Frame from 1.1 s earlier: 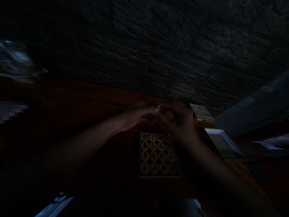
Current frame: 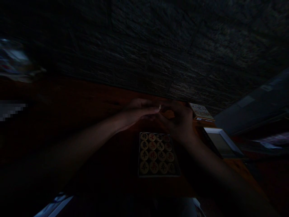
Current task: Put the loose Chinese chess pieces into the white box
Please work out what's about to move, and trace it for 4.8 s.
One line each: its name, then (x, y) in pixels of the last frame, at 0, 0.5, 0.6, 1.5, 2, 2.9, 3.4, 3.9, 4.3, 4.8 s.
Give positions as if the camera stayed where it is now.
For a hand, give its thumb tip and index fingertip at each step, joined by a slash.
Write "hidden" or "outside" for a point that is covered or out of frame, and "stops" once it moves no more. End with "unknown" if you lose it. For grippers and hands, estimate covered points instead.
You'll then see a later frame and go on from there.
round wooden Chinese chess piece: (160, 109) (157, 105) (158, 106) (158, 107) (158, 108) (158, 107) (157, 108) (159, 113) (168, 112) (177, 162)
left hand: (163, 109)/(161, 109) (160, 108)/(159, 101) (161, 110)/(159, 101) (162, 111)/(162, 103) (159, 105)/(161, 103) (161, 105)/(162, 103) (156, 105)/(158, 101) (154, 100)/(153, 104) (148, 100)/(152, 104) (152, 104)/(153, 108)
right hand: (156, 113)/(155, 104) (157, 107)/(157, 106) (156, 107)/(157, 106) (157, 106)/(159, 107) (154, 107)/(155, 107) (157, 110)/(156, 106) (158, 113)/(152, 107) (157, 114)/(154, 109) (167, 114)/(165, 113) (185, 165)/(175, 158)

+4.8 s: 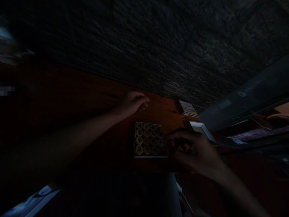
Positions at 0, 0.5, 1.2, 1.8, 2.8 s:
white cardboard box lid with printed top: (202, 132) (202, 132) (202, 132) (202, 132) (192, 122)
right hand: (173, 147)/(165, 142) (174, 156)/(163, 147) (171, 152)/(163, 151) (171, 153)/(163, 156) (213, 128)/(206, 129)

